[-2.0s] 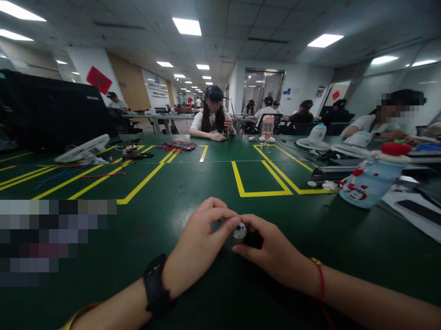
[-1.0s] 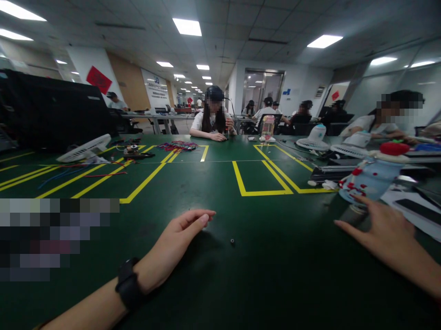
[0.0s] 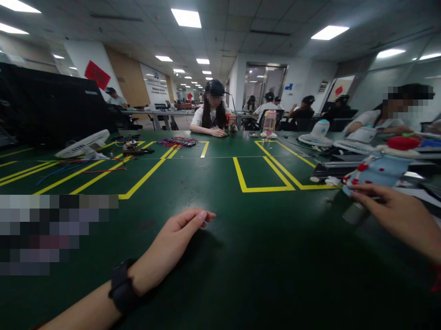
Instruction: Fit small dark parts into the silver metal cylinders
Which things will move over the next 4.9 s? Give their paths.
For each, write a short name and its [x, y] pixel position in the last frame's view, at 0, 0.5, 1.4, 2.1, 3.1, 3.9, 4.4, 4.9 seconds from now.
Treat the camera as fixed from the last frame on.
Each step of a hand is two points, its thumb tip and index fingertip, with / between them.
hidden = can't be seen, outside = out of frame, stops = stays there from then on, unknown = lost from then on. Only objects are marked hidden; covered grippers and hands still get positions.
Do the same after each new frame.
silver metal cylinder: [356, 212] [356, 212] [357, 210] [241, 226] [265, 221] [356, 213] stops
left hand: [207, 211]/[216, 216] [208, 211]/[216, 219] [204, 234]/[218, 230] [237, 222]/[241, 221] [222, 232]/[231, 230] [191, 225]/[196, 229] stops
right hand: [357, 192]/[356, 189] [372, 199]/[373, 195] [357, 208]/[358, 198] [244, 240]/[242, 203] [266, 226]/[263, 204] [236, 229]/[231, 232] [367, 203]/[369, 200] [362, 194]/[345, 192]

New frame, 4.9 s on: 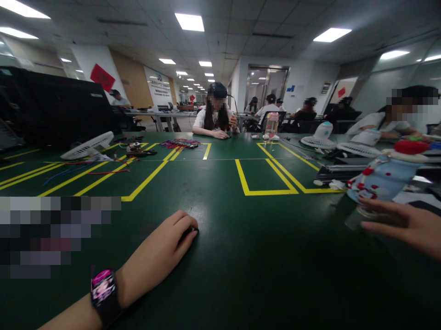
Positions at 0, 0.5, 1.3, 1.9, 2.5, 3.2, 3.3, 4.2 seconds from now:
silver metal cylinder: [360, 218] [243, 235] [254, 231] [372, 216] [372, 216] [372, 216] [362, 218] [247, 233]
left hand: [196, 231]/[200, 232] [197, 232]/[201, 232] [235, 241]/[242, 236] [206, 223]/[211, 223] [203, 225]/[209, 224] [205, 226]/[211, 222] [205, 226]/[211, 223] [248, 225]/[254, 226]
right hand: [367, 200]/[350, 197] [244, 246]/[233, 222] [255, 247]/[250, 218] [352, 220]/[369, 197] [318, 216]/[313, 211] [382, 217]/[376, 202] unknown

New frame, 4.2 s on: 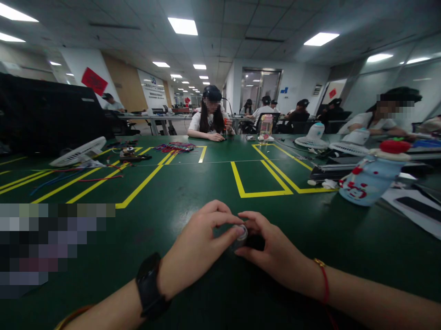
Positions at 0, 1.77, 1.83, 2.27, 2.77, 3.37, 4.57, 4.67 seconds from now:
silver metal cylinder: [240, 237] [360, 215] [360, 215] [360, 215] [360, 215] [241, 238] [250, 236] [251, 236]
left hand: [242, 228]/[248, 229] [202, 235]/[207, 230] [203, 236]/[208, 230] [205, 238]/[211, 230] [204, 239]/[211, 232] [216, 233]/[222, 226] [235, 224]/[244, 229] [228, 234]/[235, 238]
right hand: [241, 253]/[237, 216] [266, 221]/[263, 218] [295, 210]/[294, 207] [370, 203]/[374, 205] [365, 208]/[365, 201] [241, 252]/[238, 212] [252, 251]/[244, 229] [252, 251]/[245, 229]

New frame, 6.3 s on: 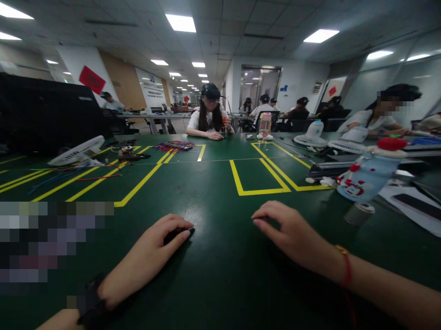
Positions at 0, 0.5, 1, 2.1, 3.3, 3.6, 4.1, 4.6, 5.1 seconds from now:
silver metal cylinder: [359, 214] [359, 214] [355, 213] [240, 241] [348, 211] [340, 210] [340, 212] [362, 217] [361, 213]
left hand: [190, 232]/[196, 227] [192, 233]/[198, 228] [191, 234]/[198, 229] [241, 225]/[243, 224] [221, 239]/[232, 232] [222, 242]/[231, 241] [216, 224]/[227, 221] [209, 215]/[219, 215] [206, 213]/[216, 214]
right hand: [261, 221]/[257, 220] [367, 205]/[369, 204] [359, 212]/[360, 197] [240, 253]/[239, 222] [342, 221]/[351, 205] [335, 222]/[343, 204] [333, 220]/[344, 205] [347, 217]/[365, 203] [237, 238]/[232, 239]

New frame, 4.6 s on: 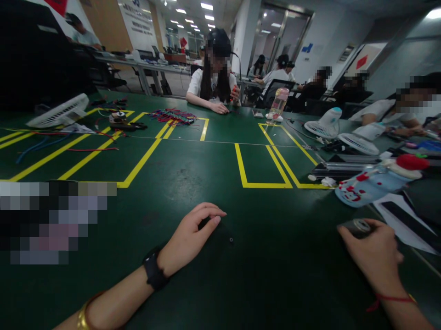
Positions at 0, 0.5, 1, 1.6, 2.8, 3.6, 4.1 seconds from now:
silver metal cylinder: [355, 228] [358, 229] [358, 229] [358, 229] [358, 229] [243, 240] [249, 237]
left hand: [219, 217]/[228, 216] [216, 215]/[225, 215] [219, 216]/[227, 219] [219, 215]/[227, 218] [221, 216]/[229, 218] [226, 223]/[234, 222] [240, 229]/[245, 227]
right hand: [341, 225]/[361, 215] [243, 238]/[238, 237] [281, 225]/[269, 217] [363, 222]/[359, 221] [365, 223]/[366, 228] [243, 253]/[234, 225] [245, 252]/[242, 230]

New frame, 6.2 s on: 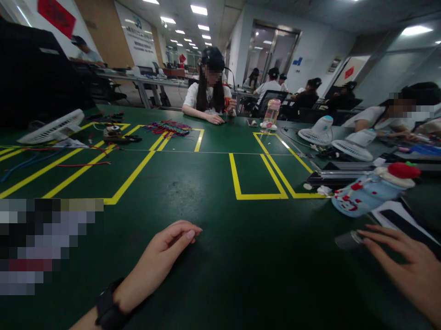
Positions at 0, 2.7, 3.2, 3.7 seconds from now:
left hand: [195, 232]/[201, 233] [186, 236]/[192, 238] stops

